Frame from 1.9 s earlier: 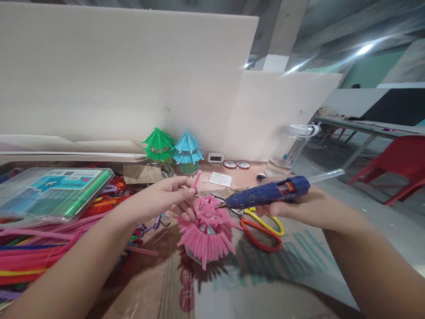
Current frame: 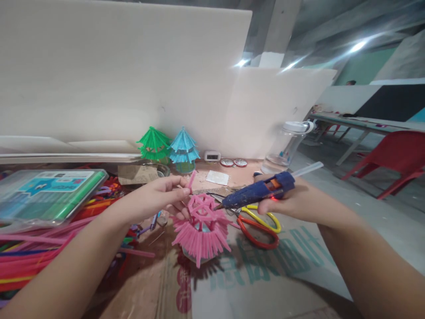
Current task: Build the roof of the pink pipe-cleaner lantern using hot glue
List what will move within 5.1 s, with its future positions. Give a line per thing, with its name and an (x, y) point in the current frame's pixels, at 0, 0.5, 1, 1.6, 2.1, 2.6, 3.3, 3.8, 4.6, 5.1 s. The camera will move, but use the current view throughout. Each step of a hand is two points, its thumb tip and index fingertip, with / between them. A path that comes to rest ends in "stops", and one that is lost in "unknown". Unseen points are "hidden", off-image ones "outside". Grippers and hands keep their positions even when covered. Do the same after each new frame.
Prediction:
blue hot glue gun: (259, 192) (261, 191) (275, 172) (231, 166) (228, 172) stops
short pink pipe-cleaner piece: (192, 180) (192, 180) (190, 180) (187, 172) (195, 181) (198, 197) stops
left hand: (200, 195)/(190, 197) (199, 194)/(190, 197) (198, 194)/(188, 196) (178, 179)/(179, 181) (183, 186)/(180, 192) (185, 199)/(184, 203) (183, 193)/(183, 199) (185, 200)/(188, 203) (182, 201)/(196, 208) (176, 193)/(184, 198)
right hand: (248, 208)/(260, 206) (250, 206)/(252, 200) (263, 185)/(262, 196) (229, 173)/(230, 170) unknown

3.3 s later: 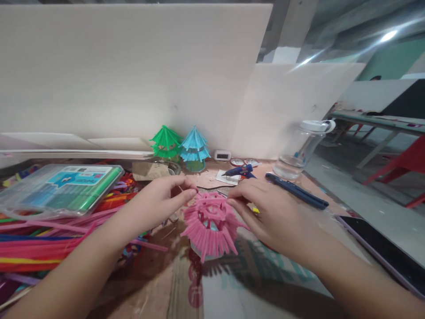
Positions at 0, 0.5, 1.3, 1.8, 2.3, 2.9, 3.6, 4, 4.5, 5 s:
pink pipe-cleaner lantern: (211, 226) (211, 226) (211, 226) (211, 226) (211, 226) (211, 226) (211, 226) (211, 226) (212, 227) (218, 236)
left hand: (197, 190)/(195, 196) (198, 197)/(201, 200) (195, 197)/(209, 205) (190, 190)/(197, 195) (202, 193)/(207, 198) (197, 198)/(215, 206) (197, 200)/(213, 206) (199, 199)/(219, 201) (206, 194)/(206, 181) (201, 226)/(215, 196)
right hand: (232, 199)/(230, 206) (231, 202)/(231, 214) (230, 209)/(226, 215) (231, 204)/(229, 209) (232, 209)/(236, 221) (236, 210)/(235, 219) (238, 210)/(225, 214) (238, 210)/(224, 212) (221, 193)/(216, 199) (230, 202)/(220, 207)

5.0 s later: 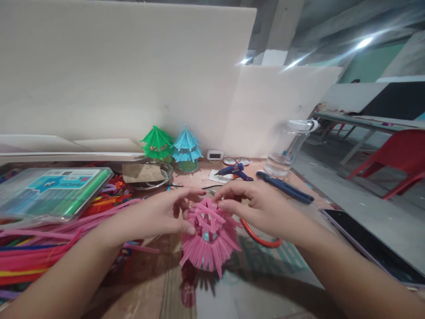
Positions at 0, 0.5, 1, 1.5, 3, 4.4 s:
left hand: (193, 226)/(207, 196) (197, 219)/(206, 212) (199, 207)/(215, 213) (205, 213)/(218, 222) (192, 195)/(199, 190) (200, 203)/(211, 200)
right hand: (220, 202)/(211, 207) (219, 208)/(211, 214) (220, 207)/(215, 214) (221, 207)/(217, 215) (288, 140)/(290, 164) (238, 175)/(235, 184)

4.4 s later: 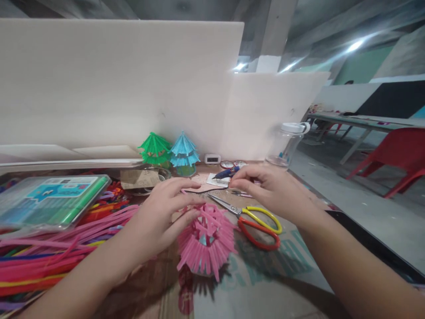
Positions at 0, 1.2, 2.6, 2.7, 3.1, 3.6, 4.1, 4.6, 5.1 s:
blue hot glue gun: (228, 173) (228, 173) (228, 173) (228, 173) (228, 173) (233, 179) (243, 160) (250, 177) (252, 195)
left hand: (196, 208)/(207, 204) (197, 212)/(210, 214) (194, 212)/(210, 213) (195, 212)/(209, 212) (198, 209)/(207, 207) (198, 214)/(205, 216) (196, 207)/(202, 212) (193, 205)/(200, 210) (196, 207)/(203, 209)
right hand: (232, 179)/(230, 188) (214, 204)/(216, 213) (235, 185)/(244, 191) (237, 178)/(245, 190) (241, 175)/(240, 175) (235, 182)/(238, 172) (237, 166)/(235, 167) (250, 191)/(244, 188) (258, 214)/(261, 202)

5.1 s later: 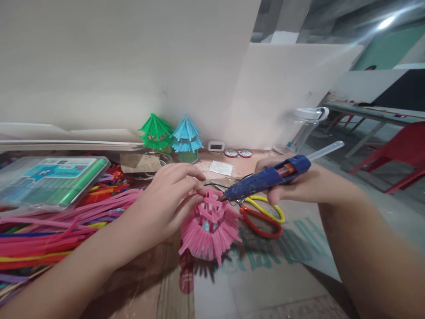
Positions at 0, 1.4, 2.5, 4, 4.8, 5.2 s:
blue hot glue gun: (268, 179) (264, 181) (270, 184) (234, 161) stops
left hand: (198, 192)/(205, 194) (200, 192)/(207, 197) (200, 193)/(207, 196) (187, 202)/(200, 179) (198, 209)/(205, 190) (201, 212)/(208, 194)
right hand: (267, 202)/(268, 190) (262, 204)/(259, 191) (260, 208)/(257, 193) (256, 172)/(261, 177) (225, 209)/(216, 202) (227, 206)/(211, 208)

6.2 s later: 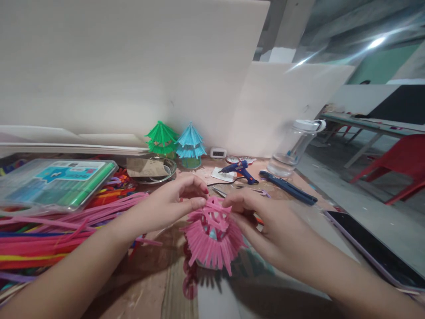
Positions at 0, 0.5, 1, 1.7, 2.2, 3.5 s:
pink pipe-cleaner lantern: (214, 234) (214, 233) (214, 232) (214, 232) (214, 232) (207, 227)
left hand: (207, 200)/(208, 197) (213, 201)/(209, 198) (211, 201)/(209, 197) (211, 200)/(207, 198) (212, 201)/(208, 198) (190, 259)/(194, 209)
right hand: (233, 213)/(218, 210) (232, 216)/(215, 211) (241, 211)/(229, 211) (234, 219)/(234, 232) (236, 220)/(228, 222) (241, 184)/(235, 186)

